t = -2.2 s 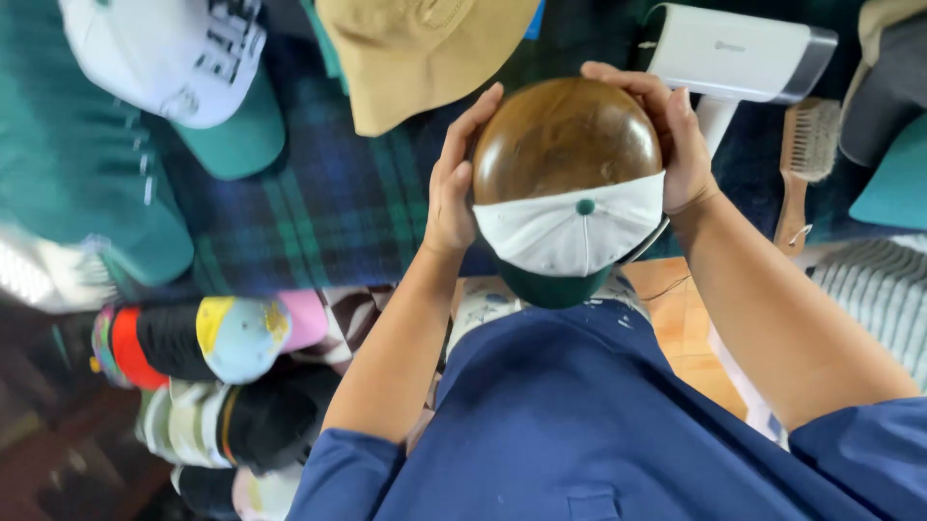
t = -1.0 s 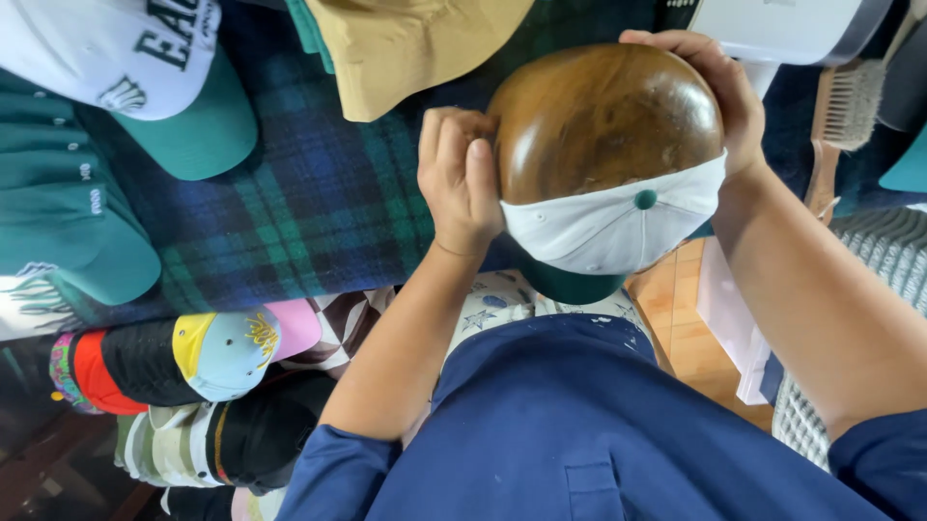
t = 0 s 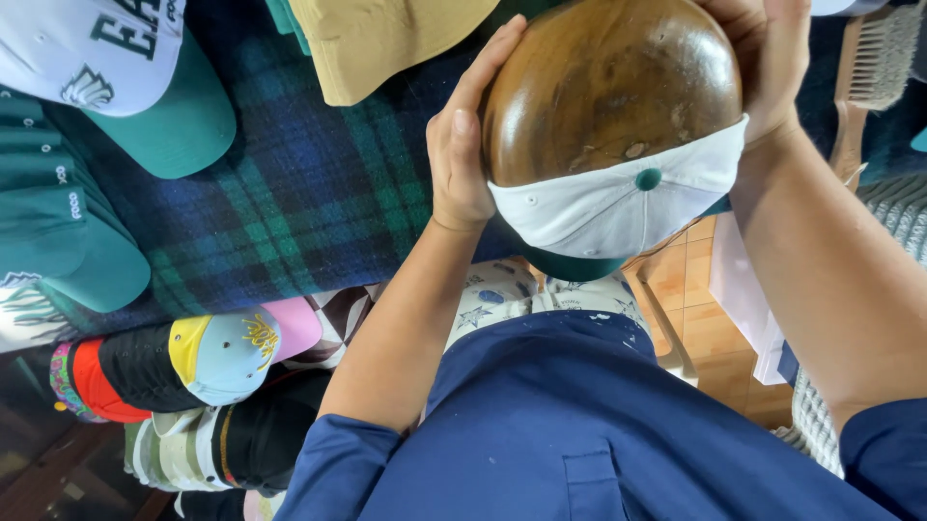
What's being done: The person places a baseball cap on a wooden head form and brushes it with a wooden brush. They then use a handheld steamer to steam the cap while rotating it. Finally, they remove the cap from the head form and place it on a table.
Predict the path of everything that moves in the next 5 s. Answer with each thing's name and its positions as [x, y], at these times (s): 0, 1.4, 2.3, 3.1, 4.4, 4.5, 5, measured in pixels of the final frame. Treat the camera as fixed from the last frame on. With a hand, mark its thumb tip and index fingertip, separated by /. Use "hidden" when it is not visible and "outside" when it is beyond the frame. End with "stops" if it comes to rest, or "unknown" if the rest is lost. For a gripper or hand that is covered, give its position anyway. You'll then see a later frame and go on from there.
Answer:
white cap with green brim: [616, 207] [603, 189] [665, 258] outside [246, 307] [90, 387] [142, 163]
left hand: [460, 113]/[510, 40] [405, 115]/[472, 70] [547, 295]/[562, 260] [858, 451]/[847, 398] [188, 487]/[161, 451] [156, 447]/[123, 396] [148, 238]/[121, 194]
right hand: [730, 25]/outside outside [708, 172]/[669, 160] outside outside outside [159, 23]/[135, 1]

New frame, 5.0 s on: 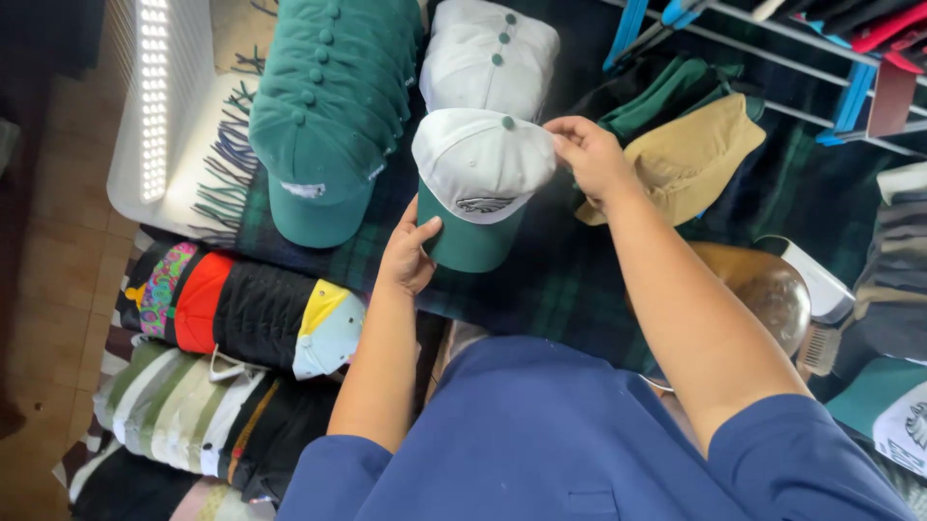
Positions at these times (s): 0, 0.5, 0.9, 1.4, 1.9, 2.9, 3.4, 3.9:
white cap with green brim: [479, 181] [481, 150] [479, 148] [472, 151] [478, 147] [480, 142] [484, 136] [483, 145]
left hand: [446, 218]/[434, 185] [441, 186]/[424, 156] [437, 181]/[420, 160] [459, 191]/[424, 158] [454, 114]/[414, 94] [497, 174]/[433, 137] [490, 175]/[434, 142] [528, 202]/[526, 179]
right hand: [555, 137]/[549, 123] [546, 124]/[548, 100] [536, 111]/[531, 90] [555, 109]/[569, 88] [529, 118]/[554, 108] outside/[493, 23] outside [670, 178]/[658, 156]

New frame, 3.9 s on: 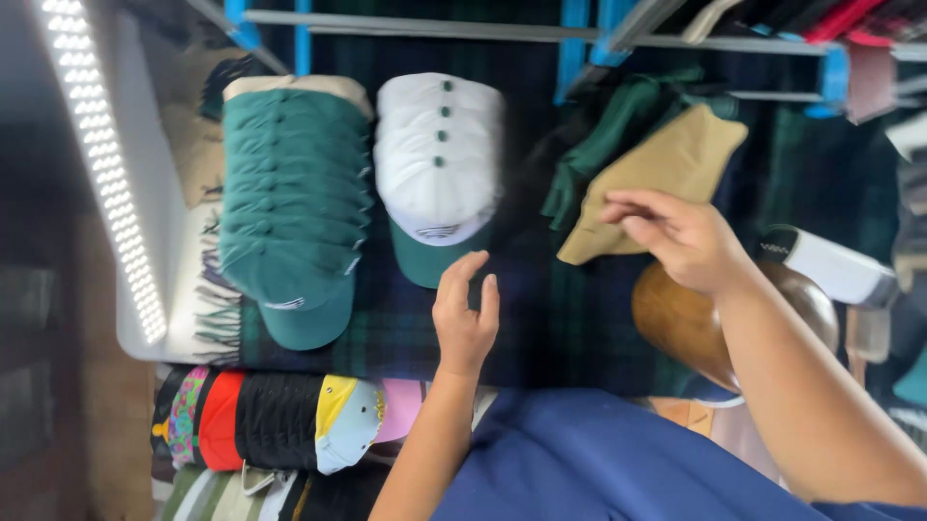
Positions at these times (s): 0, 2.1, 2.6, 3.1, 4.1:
white cap with green brim: [914, 382] outside [826, 356] [716, 315] [769, 324]
left hand: [493, 276]/[484, 255] outside [730, 394]/[725, 390] [676, 394]/[674, 381] [775, 395]/[673, 355]

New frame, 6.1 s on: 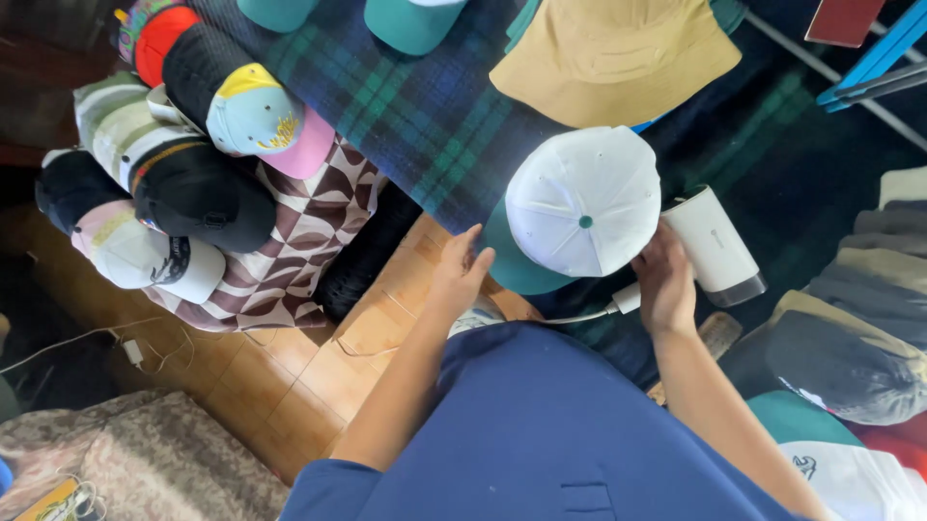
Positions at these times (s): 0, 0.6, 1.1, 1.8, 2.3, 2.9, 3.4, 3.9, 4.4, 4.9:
white cap with green brim: [577, 207] [576, 201] [570, 172] [562, 190] [565, 210] [580, 221] [574, 221] [566, 213] [556, 212] [554, 211]
wooden brush: [705, 347] [705, 347] [705, 347] [705, 347] [698, 340] [730, 291] [638, 291] [676, 310] [614, 217] [678, 151]
left hand: [493, 252]/[479, 225] [534, 142]/[569, 124] [519, 137]/[556, 120] [522, 129]/[555, 119] [496, 174]/[510, 145] [573, 196]/[550, 133] [564, 167]/[587, 136] [565, 169]/[597, 131] stops
right hand: [674, 247]/[653, 219] [646, 231]/[660, 194] [624, 203]/[651, 182] [639, 207]/[652, 184] [653, 355]/[680, 345] [708, 360]/[757, 328] [615, 349]/[649, 310] [625, 337]/[662, 310] [584, 260]/[592, 239] [638, 196]/[655, 165]

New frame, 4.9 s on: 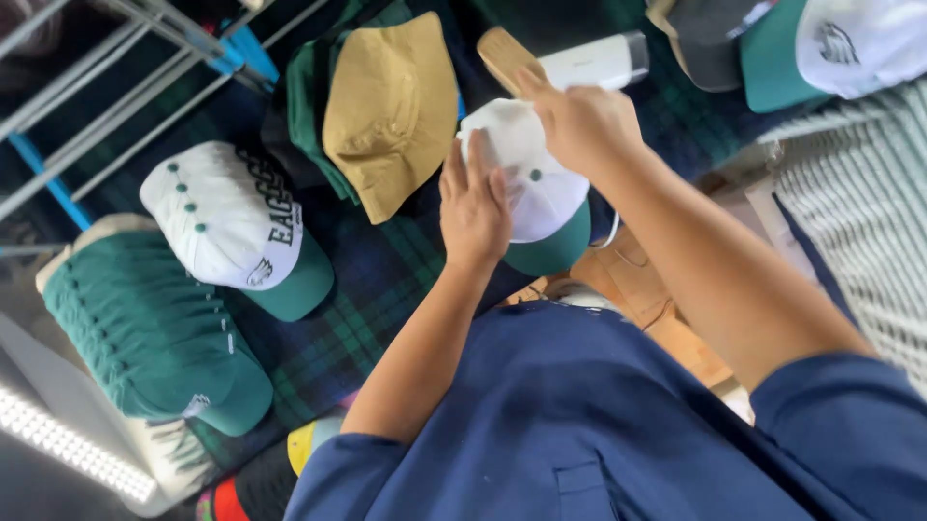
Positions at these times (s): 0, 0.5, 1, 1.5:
wooden brush: [514, 65] [516, 65] [492, 87] [520, 85]
left hand: [494, 168]/[470, 129] [490, 171]/[467, 136] [472, 172]/[450, 144] [475, 178]/[450, 158]
right hand: [547, 107]/[523, 87] [550, 105]/[526, 79] [522, 102]/[511, 104] [564, 94]/[534, 76]

